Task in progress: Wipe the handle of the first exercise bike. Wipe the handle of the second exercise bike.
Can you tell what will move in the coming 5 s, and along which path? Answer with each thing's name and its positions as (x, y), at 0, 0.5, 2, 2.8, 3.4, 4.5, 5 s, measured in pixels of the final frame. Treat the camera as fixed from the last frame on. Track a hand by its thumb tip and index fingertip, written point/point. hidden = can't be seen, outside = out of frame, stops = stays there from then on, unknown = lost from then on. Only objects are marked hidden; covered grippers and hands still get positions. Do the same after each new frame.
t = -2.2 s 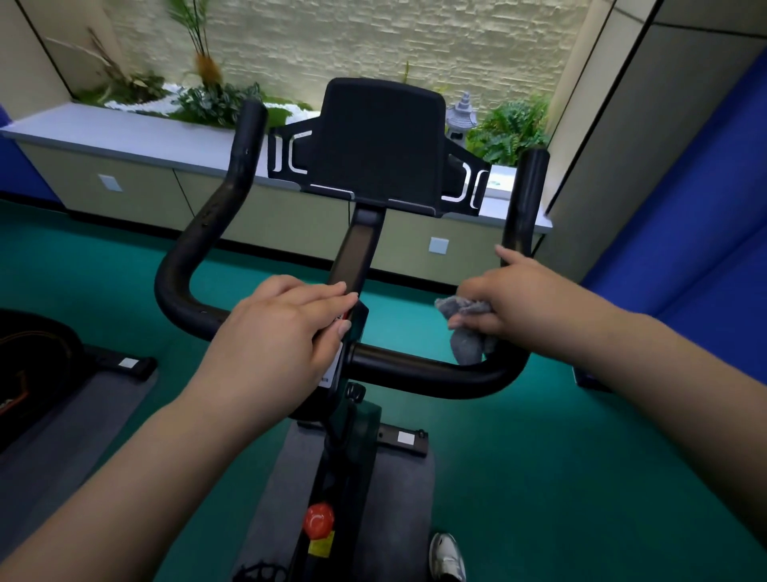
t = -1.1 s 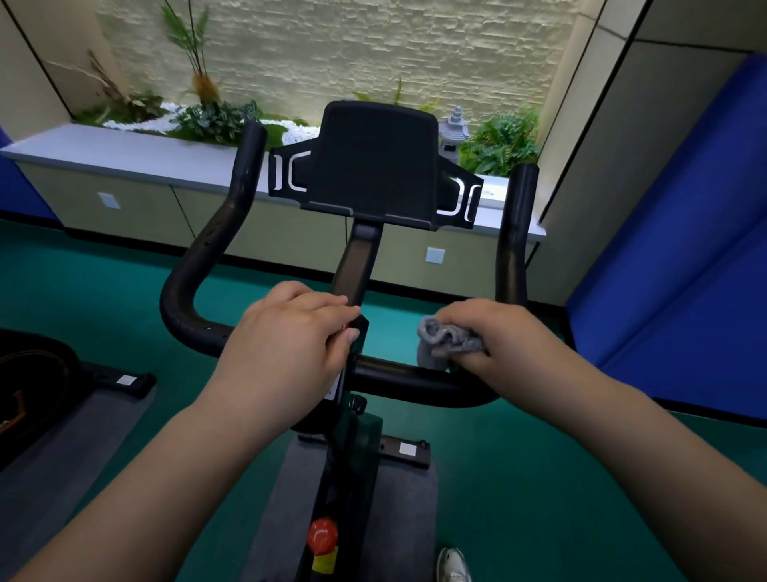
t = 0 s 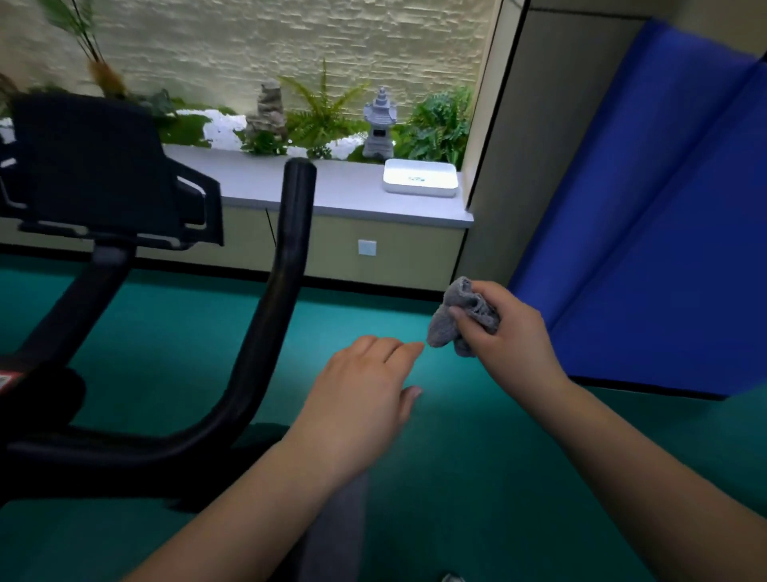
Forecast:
gray cleaning cloth: (461, 316) (456, 281) (286, 157) (143, 169) (39, 199) outside outside
left hand: (417, 392)/(414, 349) (406, 331)/(388, 306) (284, 195)/(254, 193) (158, 214)/(135, 221) (87, 237)/(57, 249) outside outside
right hand: (454, 308)/(453, 298) (450, 275)/(450, 273) (296, 160)/(272, 151) (151, 168)/(121, 165) (50, 200)/(15, 200) outside outside

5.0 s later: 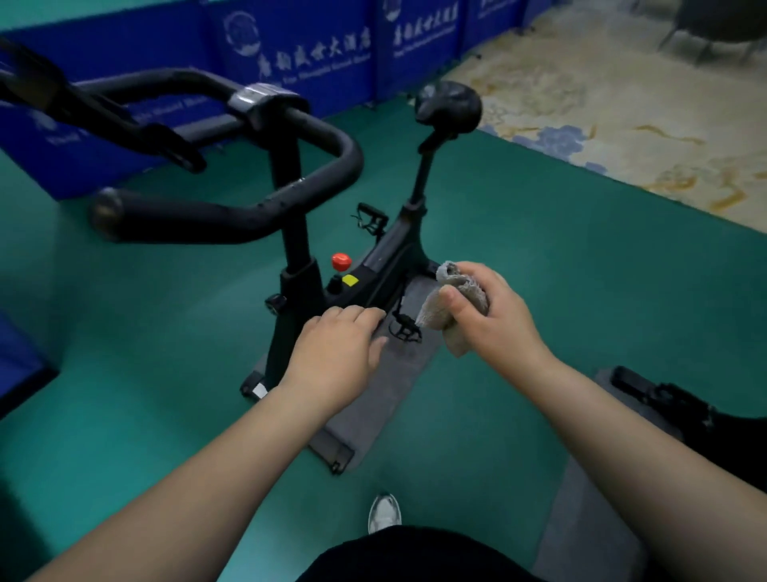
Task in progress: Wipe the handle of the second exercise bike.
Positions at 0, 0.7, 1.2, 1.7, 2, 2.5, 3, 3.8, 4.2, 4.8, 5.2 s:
gray cleaning cloth: (453, 304) (334, 97) (195, 143) (189, 186) (106, 191) (150, 189) (117, 228) (189, 198) (237, 199) (286, 190) (300, 183)
left hand: (383, 332)/(381, 305) (322, 261)/(309, 249) (206, 263)/(133, 244) (145, 234)/(98, 203) (129, 234)/(100, 185) (118, 229)/(88, 207) (145, 253)/(116, 218) (147, 228)/(76, 196) (192, 209)/(69, 189) (267, 215)/(201, 205) (306, 212)/(251, 205)
right hand: (440, 289)/(441, 268) (346, 31)/(291, 54) (176, 95)/(116, 86) (196, 205)/(146, 187) (98, 170)/(34, 180) (154, 203)/(85, 178) (54, 226)/(45, 244) (192, 214)/(136, 191) (233, 218)/(196, 204) (296, 206)/(267, 197) (310, 196)/(280, 186)

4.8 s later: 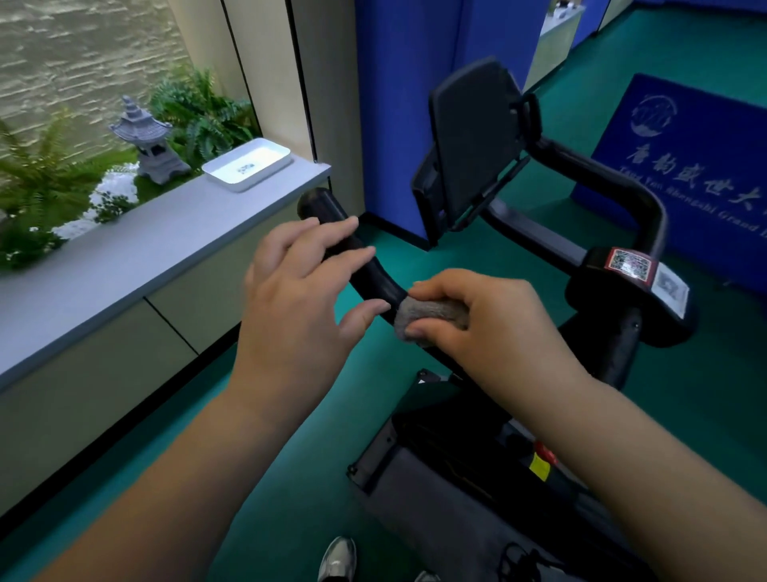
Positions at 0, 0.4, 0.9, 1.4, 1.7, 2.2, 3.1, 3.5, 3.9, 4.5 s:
gray cleaning cloth: (425, 316) (444, 328) (471, 360) (538, 400) (612, 369) (624, 353) (658, 372) (642, 369) (647, 378) (664, 381)
left hand: (382, 304)/(362, 249) (406, 342)/(392, 288) (438, 360)/(434, 320) (484, 354)/(467, 331) (509, 361)/(486, 340) (555, 375)/(509, 354) (687, 387)/(631, 336) (639, 398)/(651, 352) (677, 402)/(630, 360) (705, 371)/(642, 327)
right hand: (407, 330)/(408, 299) (426, 343)/(431, 309) (458, 372)/(458, 341) (540, 412)/(521, 391) (619, 380)/(591, 356) (625, 360)/(605, 333) (628, 425)/(617, 315) (690, 356)/(650, 305) (641, 344)/(609, 299) (633, 345)/(611, 308)

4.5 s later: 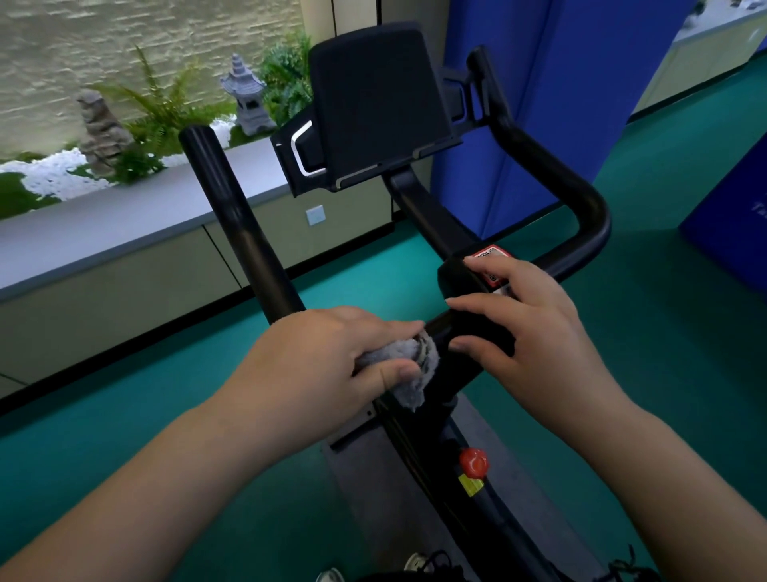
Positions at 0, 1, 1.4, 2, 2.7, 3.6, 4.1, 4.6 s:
gray cleaning cloth: (405, 364) (430, 306) (427, 317) (372, 326) (345, 328) (288, 263) (239, 202) (190, 110)
left hand: (425, 359)/(431, 314) (455, 302)/(447, 292) (455, 317)/(446, 312) (407, 343)/(396, 325) (357, 353)/(369, 330) (282, 284)/(302, 272) (233, 223)/(251, 197) (197, 135)/(209, 111)
right hand: (453, 341)/(452, 300) (462, 341)/(469, 277) (459, 341)/(468, 279) (459, 338)/(464, 286) (420, 316)/(418, 316) (362, 315)/(370, 340) (241, 278)/(274, 277) (239, 274)/(263, 272)

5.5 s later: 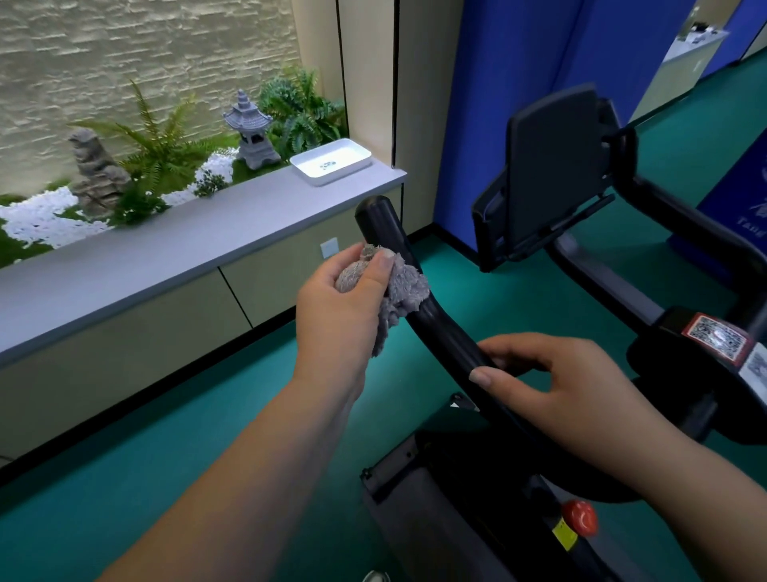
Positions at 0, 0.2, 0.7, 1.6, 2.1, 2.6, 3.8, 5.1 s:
gray cleaning cloth: (387, 292) (394, 309) (407, 329) (482, 423) (526, 467) (509, 484) (638, 541) (675, 478)
left hand: (389, 250)/(374, 238) (406, 282)/(390, 265) (416, 305)/(389, 277) (481, 392)/(454, 368) (520, 436)/(484, 410) (494, 435)/(508, 429) (646, 473)/(580, 446) (698, 441)/(640, 434)
right hand: (472, 377)/(463, 365) (470, 378)/(461, 364) (470, 381)/(462, 367) (560, 427)/(536, 407) (633, 455)/(609, 442) (655, 497)/(627, 468) (709, 436)/(672, 400) (733, 441)/(696, 356)

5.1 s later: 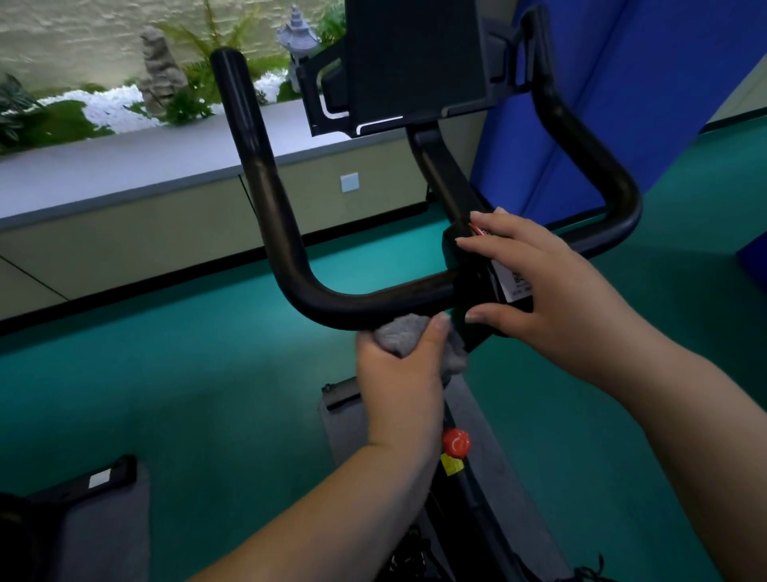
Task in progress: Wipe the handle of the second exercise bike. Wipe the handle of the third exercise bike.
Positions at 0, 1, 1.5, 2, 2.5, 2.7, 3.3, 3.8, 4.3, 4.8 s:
gray cleaning cloth: (417, 341) (340, 294) (487, 287) (472, 282) (379, 310) (428, 300) (393, 312) (288, 274) (182, 315) (3, 548)
left hand: (443, 314)/(407, 303) (396, 311)/(314, 209) (512, 289)/(463, 268) (465, 307)/(458, 280) (337, 326)/(353, 303) (405, 314)/(403, 289) (375, 324)/(382, 297) (275, 262)/(301, 233) (185, 285)/(147, 286) outside
right hand: (464, 313)/(456, 234) (455, 330)/(453, 226) (481, 324)/(470, 213) (469, 334)/(469, 212) (465, 339)/(464, 215) (466, 337)/(468, 216) (462, 334)/(464, 215) (449, 299)/(461, 213) (283, 314)/(259, 244) outside

